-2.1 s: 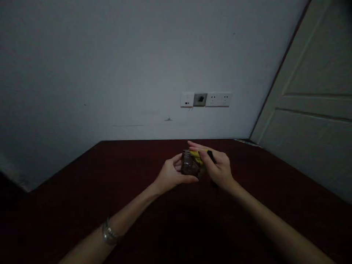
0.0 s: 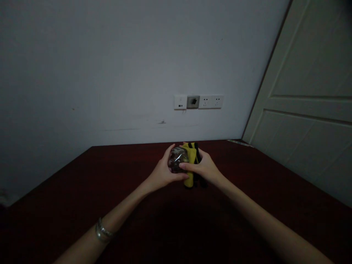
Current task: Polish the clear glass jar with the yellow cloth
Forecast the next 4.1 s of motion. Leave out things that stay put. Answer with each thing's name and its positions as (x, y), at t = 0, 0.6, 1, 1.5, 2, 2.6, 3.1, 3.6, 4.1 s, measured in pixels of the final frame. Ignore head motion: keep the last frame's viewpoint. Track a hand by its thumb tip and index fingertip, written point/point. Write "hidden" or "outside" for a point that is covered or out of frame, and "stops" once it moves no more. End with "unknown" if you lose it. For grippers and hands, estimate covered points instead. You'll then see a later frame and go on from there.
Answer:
clear glass jar: (179, 160) (175, 162) (177, 166) (178, 170) (181, 174) (181, 172) (179, 172) (180, 174) (181, 177)
yellow cloth with black trim: (191, 161) (188, 162) (189, 160) (190, 160) (193, 159) (192, 158) (189, 167) (189, 176) (193, 168)
left hand: (189, 177)/(177, 144) (187, 176)/(175, 152) (189, 182)/(177, 153) (188, 188)/(176, 155) (190, 193)/(179, 155) (191, 191)/(179, 154) (190, 189)/(181, 156) (189, 191)/(182, 156) (189, 197)/(183, 157)
right hand: (180, 165)/(182, 147) (183, 153)/(179, 144) (188, 154)/(179, 143) (184, 168)/(175, 150) (185, 158)/(176, 149) (185, 159)/(177, 152) (183, 172)/(173, 163) (184, 179)/(171, 172) (183, 171)/(174, 165)

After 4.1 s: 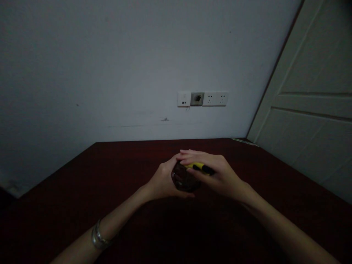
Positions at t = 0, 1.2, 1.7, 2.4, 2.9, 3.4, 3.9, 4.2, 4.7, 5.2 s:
clear glass jar: (185, 177) (183, 168) (181, 165) (180, 165) (177, 169) (182, 175) (184, 174) (184, 173) (187, 175) (183, 172)
yellow cloth with black trim: (200, 168) (199, 160) (201, 166) (200, 166) (187, 178) (191, 174) (197, 163) (199, 175) (202, 162) (198, 167)
left hand: (193, 197)/(188, 156) (194, 188)/(183, 153) (191, 183)/(184, 156) (191, 182)/(183, 153) (189, 184)/(183, 157) (196, 193)/(188, 159) (198, 192)/(188, 158) (198, 188)/(189, 159) (199, 198)/(187, 158) (195, 190)/(185, 155)
right hand: (189, 172)/(180, 164) (192, 162)/(182, 152) (190, 169)/(181, 157) (190, 170)/(181, 160) (190, 175)/(171, 170) (196, 175)/(173, 168) (190, 166)/(179, 160) (193, 175)/(178, 171) (193, 157)/(185, 154) (188, 172)/(178, 164)

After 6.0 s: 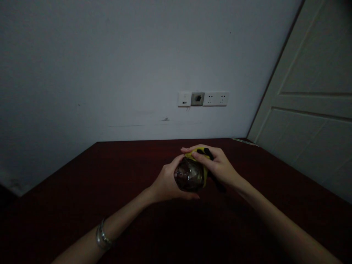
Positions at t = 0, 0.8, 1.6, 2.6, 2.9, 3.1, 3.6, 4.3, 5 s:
clear glass jar: (189, 175) (181, 161) (186, 160) (186, 163) (189, 167) stops
yellow cloth with black trim: (203, 160) (194, 162) (197, 166) (197, 162) (201, 159) (199, 154) (202, 158) stops
left hand: (197, 200)/(188, 155) (188, 167)/(184, 156) (191, 176)/(175, 148) (194, 178)/(183, 151) (197, 188)/(186, 152) (197, 186)/(184, 151) (197, 188)/(183, 153) (195, 185)/(182, 152) (195, 186)/(183, 151)
right hand: (192, 153)/(184, 150) (189, 189)/(185, 140) (186, 162)/(185, 148) (194, 149)/(189, 140) (195, 150)/(192, 147) (193, 157)/(188, 149) (193, 154)/(186, 149) (195, 153)/(187, 151) (196, 148)/(188, 149)

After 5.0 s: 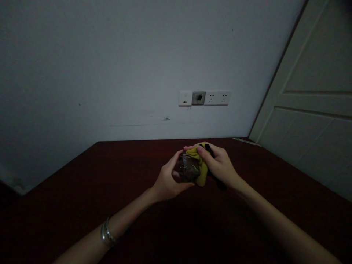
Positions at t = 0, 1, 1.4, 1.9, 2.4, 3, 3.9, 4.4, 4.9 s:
clear glass jar: (189, 167) (183, 168) (186, 167) (185, 160) (190, 168) (188, 169) (187, 168) (192, 170) (189, 171)
yellow cloth with black trim: (202, 161) (191, 169) (198, 157) (194, 173) (199, 157) (197, 154) (199, 167) (206, 155) (203, 176)
left hand: (195, 186)/(183, 150) (195, 183)/(184, 151) (196, 184)/(184, 150) (193, 182)/(184, 151) (199, 186)/(187, 152) (198, 187)/(187, 154) (196, 183)/(190, 158) (198, 191)/(185, 153) (196, 191)/(190, 155)
right hand: (196, 147)/(188, 148) (188, 175)/(178, 163) (192, 159)/(185, 151) (188, 182)/(179, 169) (191, 158)/(184, 150) (190, 156)/(184, 150) (190, 172)/(182, 163) (198, 155)/(190, 151) (194, 180)/(184, 170)

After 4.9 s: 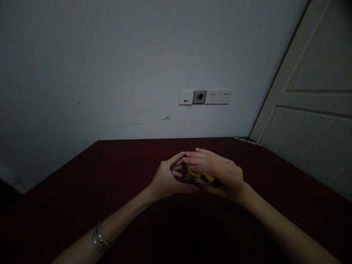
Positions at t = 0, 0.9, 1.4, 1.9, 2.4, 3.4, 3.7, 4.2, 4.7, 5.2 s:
clear glass jar: (190, 172) (187, 163) (189, 164) (188, 165) (186, 164) (184, 165) (181, 165) (179, 168) (181, 168) (182, 163)
yellow cloth with black trim: (206, 177) (198, 162) (200, 157) (201, 156) (201, 159) (199, 159) (192, 154) (184, 162) (185, 160) (189, 152)
left hand: (197, 192)/(191, 155) (192, 169)/(191, 159) (185, 187)/(180, 143) (193, 188)/(186, 152) (192, 185)/(186, 151) (191, 187)/(185, 152) (188, 186)/(181, 150) (188, 188)/(184, 154) (190, 189)/(184, 150) (188, 185)/(183, 148)
right hand: (195, 181)/(186, 171) (187, 181)/(187, 146) (186, 175)/(192, 138) (190, 176)/(189, 139) (196, 159)/(188, 144) (193, 157)/(183, 148) (189, 158)/(178, 149) (186, 166)/(176, 162) (192, 163)/(178, 158) (192, 156)/(183, 148)

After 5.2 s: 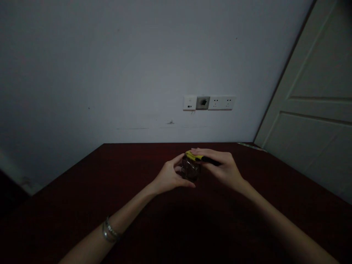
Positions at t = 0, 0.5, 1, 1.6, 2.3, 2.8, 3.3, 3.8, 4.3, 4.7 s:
yellow cloth with black trim: (199, 158) (199, 160) (199, 158) (206, 160) (202, 158) (201, 165) (195, 165) (197, 164) stops
left hand: (197, 189)/(191, 153) (196, 188)/(190, 155) (196, 184)/(188, 155) (197, 183)/(188, 154) (196, 177)/(190, 155) (200, 176)/(192, 158) (202, 182)/(192, 161) (202, 181)/(194, 162) (198, 175)/(192, 161) (198, 174)/(192, 160)
right hand: (201, 161)/(193, 153) (199, 164)/(191, 156) (198, 162)/(192, 153) (201, 158)/(198, 152) (201, 161)/(196, 153) (203, 169)/(192, 162) (201, 170)/(188, 165) (205, 167)/(191, 162) (208, 166)/(193, 158) (207, 167)/(192, 162)

